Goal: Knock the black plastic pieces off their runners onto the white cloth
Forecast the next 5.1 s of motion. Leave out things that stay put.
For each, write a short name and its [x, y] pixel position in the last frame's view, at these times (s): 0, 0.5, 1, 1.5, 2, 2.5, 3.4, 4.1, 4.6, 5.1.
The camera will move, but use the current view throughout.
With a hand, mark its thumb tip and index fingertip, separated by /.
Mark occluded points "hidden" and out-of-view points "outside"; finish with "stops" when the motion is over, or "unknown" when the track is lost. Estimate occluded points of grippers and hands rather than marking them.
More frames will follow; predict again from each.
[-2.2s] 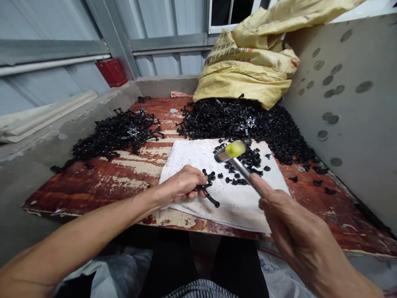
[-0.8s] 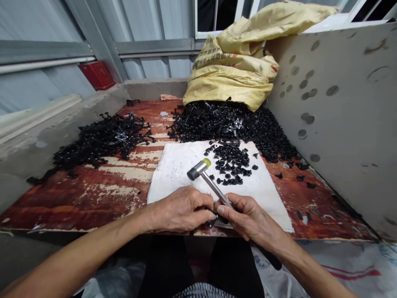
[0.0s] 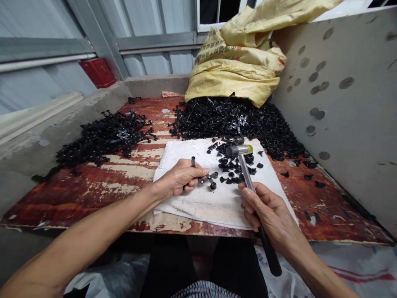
mallet with yellow and black head: [254, 199] [256, 198] [257, 198] [256, 198] [257, 198] [265, 188] [249, 190] [260, 188] [259, 191] [258, 207]
left hand: [208, 172]/[203, 174] [207, 170]/[207, 173] [208, 170]/[207, 172] [209, 169]/[207, 172] [210, 169]/[206, 170] [210, 169]/[204, 171] [212, 169]/[209, 170] [207, 175]/[205, 171] [207, 176]/[206, 175] [201, 180]/[199, 177]
right hand: [241, 186]/[238, 190] [244, 186]/[242, 191] [246, 187]/[242, 190] [246, 188]/[242, 191] [253, 203]/[243, 178] [270, 205]/[259, 173] [261, 206]/[244, 178] [274, 207]/[260, 173] [263, 207]/[246, 179] [246, 196]/[238, 197]

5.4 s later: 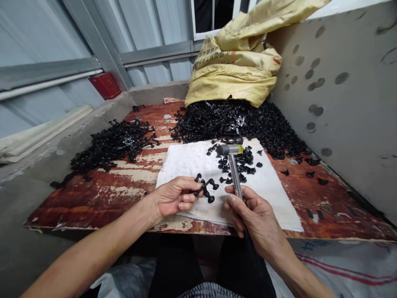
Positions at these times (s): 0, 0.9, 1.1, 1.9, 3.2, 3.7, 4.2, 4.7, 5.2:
mallet with yellow and black head: [241, 203] [228, 201] [232, 200] [247, 215] [260, 216] [262, 218] [262, 217] [261, 217] [251, 193]
black plastic cross-shaped runner: [204, 186] [209, 206] [207, 204] [192, 202] [208, 191] stops
left hand: [204, 189]/[201, 186] [217, 198]/[205, 199] [215, 200]/[205, 199] [201, 186]/[195, 190] [215, 182]/[205, 192] [217, 180]/[207, 191] [216, 181]/[208, 190] [214, 182]/[205, 189] [213, 182]/[205, 189]
right hand: [227, 192]/[224, 191] [221, 205]/[220, 208] [221, 200]/[223, 206] [246, 214]/[237, 197] [257, 218]/[250, 204] [259, 218]/[251, 203] [258, 218]/[250, 203] [259, 217]/[250, 202] [267, 212]/[250, 180]

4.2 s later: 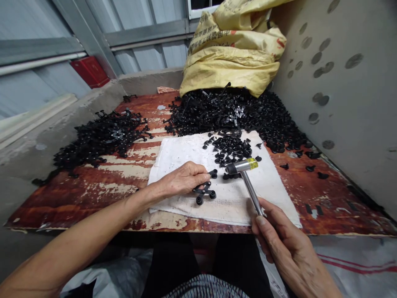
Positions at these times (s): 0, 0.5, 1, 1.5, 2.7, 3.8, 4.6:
mallet with yellow and black head: [259, 214] [258, 214] [249, 191] [245, 188] [244, 204] [265, 214] [270, 215]
black plastic cross-shaped runner: [205, 187] [203, 186] [202, 186] [202, 186] [218, 202] [218, 183] [214, 191]
left hand: [212, 177]/[202, 187] [210, 178]/[200, 186] [208, 178]/[199, 186] [209, 178]/[199, 186] [217, 202]/[208, 211] [225, 177]/[220, 183] [223, 187]/[213, 193]
right hand: [255, 215]/[247, 199] [257, 215]/[247, 198] [266, 211]/[249, 177] [266, 210]/[247, 179] [228, 198]/[226, 191] [249, 204]/[248, 205] [258, 205]/[253, 205]

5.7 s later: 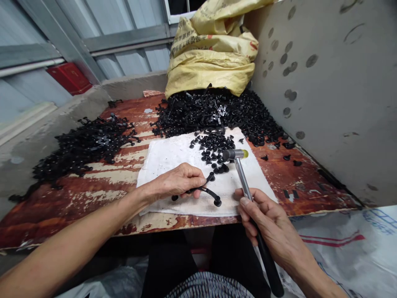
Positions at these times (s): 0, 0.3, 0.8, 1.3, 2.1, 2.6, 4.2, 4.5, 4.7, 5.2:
mallet with yellow and black head: [250, 203] [250, 203] [249, 201] [249, 201] [250, 204] [258, 196] hidden hidden hidden hidden
bunch of black plastic runners: hidden hidden hidden hidden hidden hidden hidden [166, 123] [172, 135] [165, 136]
left hand: [209, 183]/[200, 191] [210, 183]/[200, 192] [211, 182]/[198, 193] [210, 182]/[197, 193] [209, 183]/[195, 192] [207, 184]/[194, 193] [167, 121]/[165, 115] [166, 124]/[167, 117] [167, 138]/[173, 129] [161, 141]/[167, 144]
right hand: [238, 195]/[236, 195] [239, 196]/[235, 195] [239, 196]/[233, 194] [239, 195]/[233, 194] [245, 205]/[233, 185] [263, 213]/[250, 180] unknown

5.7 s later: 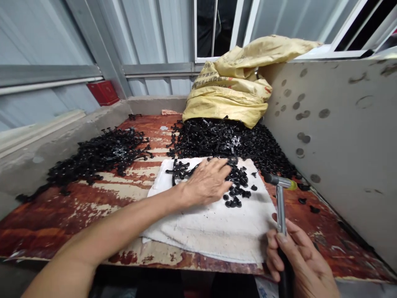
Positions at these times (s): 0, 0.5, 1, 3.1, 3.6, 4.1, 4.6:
bunch of black plastic runners: [180, 171] [180, 171] [161, 175] stops
black plastic lattice runner: hidden hidden hidden [166, 154] [168, 203] [194, 251] [197, 236]
small black plastic caps: [236, 184] [230, 185] [220, 187] stops
left hand: [229, 182]/[227, 173] [207, 208]/[216, 191] [188, 172]/[196, 169] [170, 153]/[164, 153] [180, 196]/[177, 193] [187, 241]/[196, 242] [194, 235]/[192, 226]

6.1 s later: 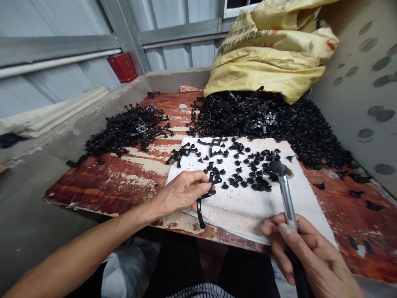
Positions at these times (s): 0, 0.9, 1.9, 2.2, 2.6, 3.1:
mallet with yellow and black head: [291, 223] [293, 227] [294, 229] [294, 229] [286, 231] [237, 192]
black plastic lattice runner: [203, 194] [202, 201] [197, 191] stops
left hand: [212, 185]/[207, 192] [210, 197]/[203, 203] [206, 181]/[198, 190] [207, 182]/[199, 191] [207, 182]/[198, 190] [201, 182]/[197, 190]
right hand: [278, 221]/[268, 220] [278, 221]/[273, 222] [277, 227]/[271, 226] [279, 224]/[272, 225] [268, 226]/[261, 216] [258, 222]/[238, 187]

